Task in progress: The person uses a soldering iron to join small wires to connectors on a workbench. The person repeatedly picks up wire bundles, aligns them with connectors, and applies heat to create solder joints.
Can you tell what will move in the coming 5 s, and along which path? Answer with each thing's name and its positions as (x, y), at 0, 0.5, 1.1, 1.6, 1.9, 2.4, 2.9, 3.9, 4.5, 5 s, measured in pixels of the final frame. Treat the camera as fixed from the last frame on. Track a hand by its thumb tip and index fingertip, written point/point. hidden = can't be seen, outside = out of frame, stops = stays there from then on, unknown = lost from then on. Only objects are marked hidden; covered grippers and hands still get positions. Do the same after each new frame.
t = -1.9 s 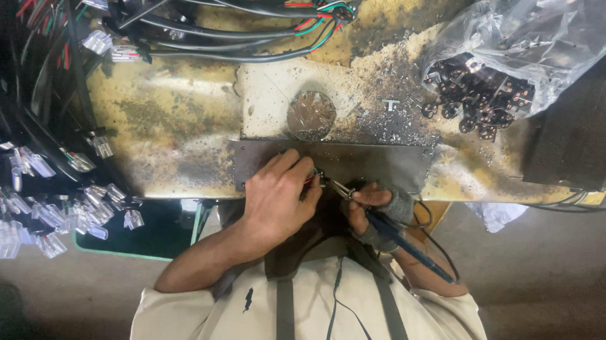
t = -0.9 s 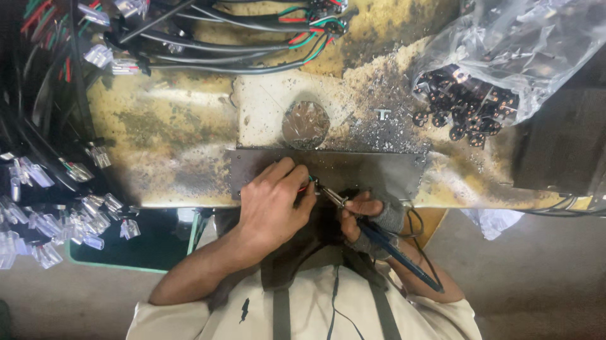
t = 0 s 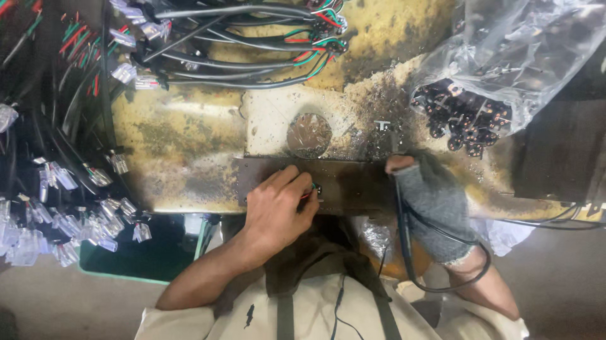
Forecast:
blue-handled soldering iron: (401, 196) (412, 191) (364, 209) (359, 209) (355, 209) (356, 209) (354, 211) (377, 207) (372, 210) (370, 212)
black cable with colored wires and round connector: (304, 195) (305, 195) (305, 196) (304, 194) (280, 201) hidden hidden hidden hidden hidden
small round black connector: hidden (391, 171) (331, 188) (331, 186) (330, 189) (324, 186) stops
left hand: (314, 193)/(303, 193) (315, 191)/(304, 192) (313, 194)/(303, 192) (312, 195)/(304, 192) (289, 202)/(281, 182) (131, 134)/(85, 113) (21, 163)/(30, 168) (316, 200)/(315, 192) (313, 195)/(307, 187) (314, 195)/(308, 190)
right hand: (399, 192)/(391, 172) (392, 183)/(400, 162) (330, 189)/(360, 180) (325, 188)/(351, 183) (324, 188)/(350, 183) (324, 186)/(352, 180) (320, 195)/(350, 183) (334, 195)/(351, 185) (333, 190)/(353, 187) (331, 193)/(344, 190)

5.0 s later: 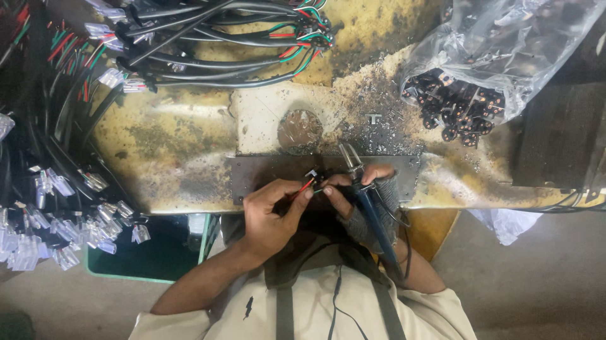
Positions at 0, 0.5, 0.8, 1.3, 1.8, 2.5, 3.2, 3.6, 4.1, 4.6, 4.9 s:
blue-handled soldering iron: (367, 206) (367, 206) (349, 203) (382, 226) (382, 239) (382, 243) (391, 238) (378, 234) (354, 229) (363, 207) (365, 214)
black cable with colored wires: (295, 194) (282, 175) (279, 156) (297, 192) (300, 193) (301, 190) (302, 191) (302, 190) (302, 189) (298, 193) (307, 193)
left hand: (311, 191)/(305, 186) (290, 175)/(286, 166) (291, 154)/(282, 157) (315, 189)/(308, 185) (317, 190)/(310, 187) (318, 189)/(309, 187) (320, 189)/(310, 188) (319, 188)/(309, 187) (320, 189)/(309, 187) (315, 195)/(312, 183) (314, 195)/(312, 186)
right hand: (328, 189)/(341, 185) (331, 190)/(348, 185) (319, 188)/(346, 175) (351, 202)/(366, 190) (357, 220)/(354, 234) (368, 211)/(375, 209) (365, 213)/(371, 218) (357, 213)/(363, 207) (344, 220)/(336, 214) (324, 194)/(349, 177) (328, 190)/(341, 186)

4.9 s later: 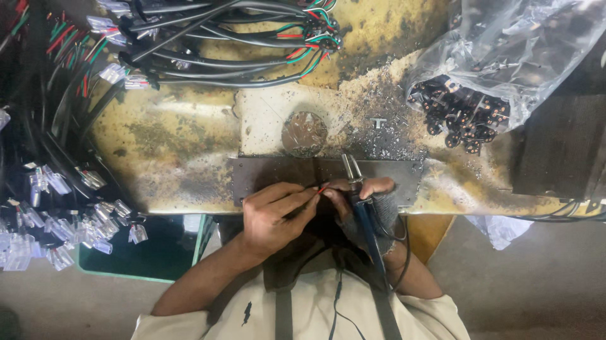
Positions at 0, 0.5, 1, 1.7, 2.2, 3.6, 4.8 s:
blue-handled soldering iron: (365, 217) (367, 213) (370, 217) (351, 221) (371, 238) (379, 249) (381, 242)
black cable with colored wires: (307, 195) (293, 187) (290, 183) (291, 201) (299, 199) stops
left hand: (314, 197)/(312, 189) (300, 180)/(297, 180) (303, 171)/(295, 176) (306, 204)/(303, 203) (310, 194)/(301, 196) stops
right hand: (328, 192)/(341, 189) (328, 190)/(352, 183) (336, 206)/(361, 189) (327, 206)/(332, 199) (346, 217)/(347, 219) (365, 210)/(369, 209) (359, 211)/(366, 207)

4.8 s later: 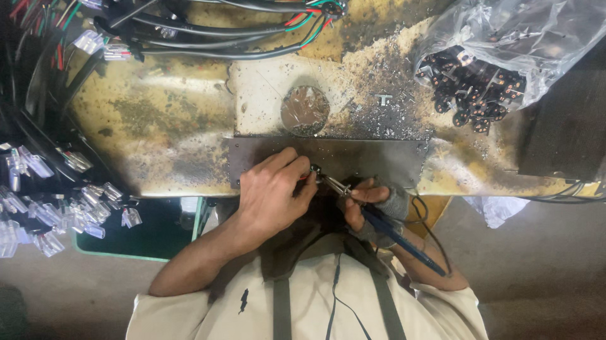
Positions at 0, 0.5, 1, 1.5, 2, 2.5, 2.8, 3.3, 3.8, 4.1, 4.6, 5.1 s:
blue-handled soldering iron: (381, 223) (412, 192) (455, 136) (380, 181) (360, 202) (371, 183) (364, 191) (361, 185) (358, 184) (371, 184) (375, 179) (370, 184)
black cable with colored wires: (302, 178) (299, 180) (303, 179) (304, 178) (304, 176) (303, 177) (304, 177) (274, 130) hidden hidden hidden hidden
small round black connector: (315, 170) (313, 170) (317, 170) (319, 169) (319, 167) (316, 168) (315, 168) (324, 132) hidden hidden hidden hidden
small round black connector: hidden hidden hidden (355, 160) (347, 163) (336, 166) (330, 168) (323, 163) (316, 162) stops
left hand: (312, 175)/(301, 177) (311, 173)/(300, 176) (314, 174)/(303, 176) (315, 174)/(306, 174) (315, 174)/(306, 173) (314, 173)/(302, 175) (311, 174)/(301, 175) (244, 144)/(258, 104) (38, 139)/(19, 141) (172, 159)/(154, 137) (313, 180)/(311, 171) (299, 179)/(312, 163)
right hand: (358, 192)/(365, 187) (378, 166)/(389, 152) (449, 122)/(471, 110) (375, 157)/(368, 149) (359, 176)/(347, 162) (333, 164)/(365, 147) (327, 167)/(357, 158) (323, 163)/(351, 152) (319, 164)/(350, 157) (345, 166)/(363, 155) (332, 167)/(348, 154) (327, 168)/(348, 160)

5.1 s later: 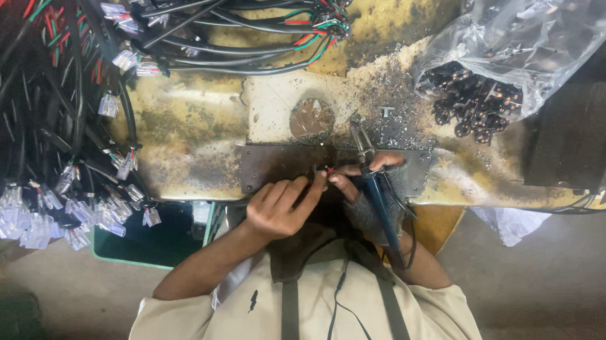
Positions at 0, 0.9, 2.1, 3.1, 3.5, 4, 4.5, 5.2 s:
blue-handled soldering iron: (376, 194) (354, 208) (376, 242) (373, 242) (391, 211) (375, 209) (365, 210) (365, 203)
black cable with colored wires: (312, 177) (294, 152) (311, 189) (311, 189) (311, 187) (309, 186) (307, 184) (297, 165)
left hand: (307, 188)/(319, 173) (302, 148)/(296, 147) (324, 186)/(317, 182) (324, 185)/(314, 187) (322, 185)/(311, 185) (320, 188)/(309, 184) (320, 184)/(315, 174) (302, 159)/(298, 161)
right hand: (334, 178)/(354, 170) (325, 190)/(349, 178) (358, 211)/(359, 216) (351, 216)/(362, 214) (355, 194)/(366, 182) (335, 193)/(361, 184) (336, 182)/(345, 178) (330, 180)/(348, 175)

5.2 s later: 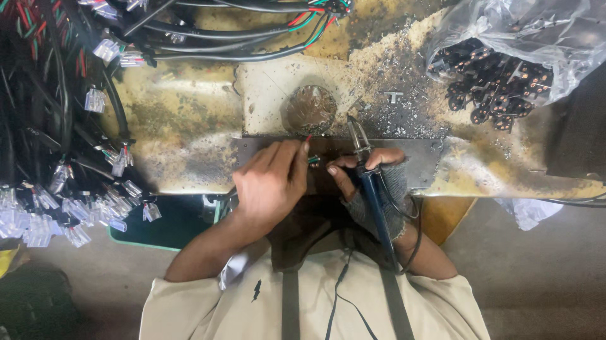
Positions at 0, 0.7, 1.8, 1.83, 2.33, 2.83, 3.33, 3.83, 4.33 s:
blue-handled soldering iron: (372, 192) (352, 202) (372, 236) (376, 233) (386, 231) (393, 228) (387, 231) (401, 207) (421, 184)
black cable with colored wires: (299, 154) (311, 175) (311, 181) (312, 180) stops
left hand: (305, 148)/(300, 150) (313, 172)/(309, 172) (322, 175)/(311, 178) stops
right hand: (335, 168)/(354, 164) (322, 187)/(345, 177) (351, 204)/(363, 189) (353, 200)/(365, 182) (377, 191)/(380, 195) (372, 189)/(381, 185) (361, 189)/(362, 187) (365, 198)/(373, 183) (451, 150)/(423, 151)

